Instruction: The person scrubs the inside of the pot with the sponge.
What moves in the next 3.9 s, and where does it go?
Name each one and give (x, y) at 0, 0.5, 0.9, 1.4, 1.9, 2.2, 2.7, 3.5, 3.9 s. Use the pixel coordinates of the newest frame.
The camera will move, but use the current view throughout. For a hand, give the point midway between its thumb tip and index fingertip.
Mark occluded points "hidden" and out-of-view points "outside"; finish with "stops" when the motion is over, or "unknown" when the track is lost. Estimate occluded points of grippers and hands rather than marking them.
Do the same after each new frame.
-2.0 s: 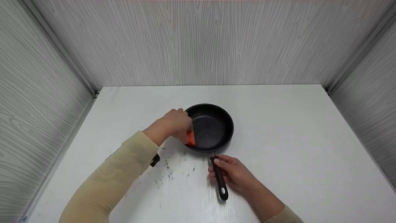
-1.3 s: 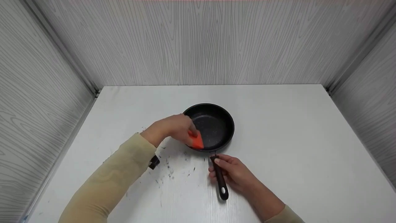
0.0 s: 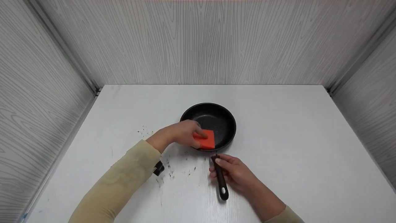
orange sponge: (206, 139) (209, 139) (213, 138) (217, 136) (219, 133) (220, 132) (221, 129) (219, 126) (218, 125)
left hand: (201, 138) (205, 138) (208, 137) (213, 136) (216, 134) (217, 133) (218, 131) (216, 128) (215, 127)

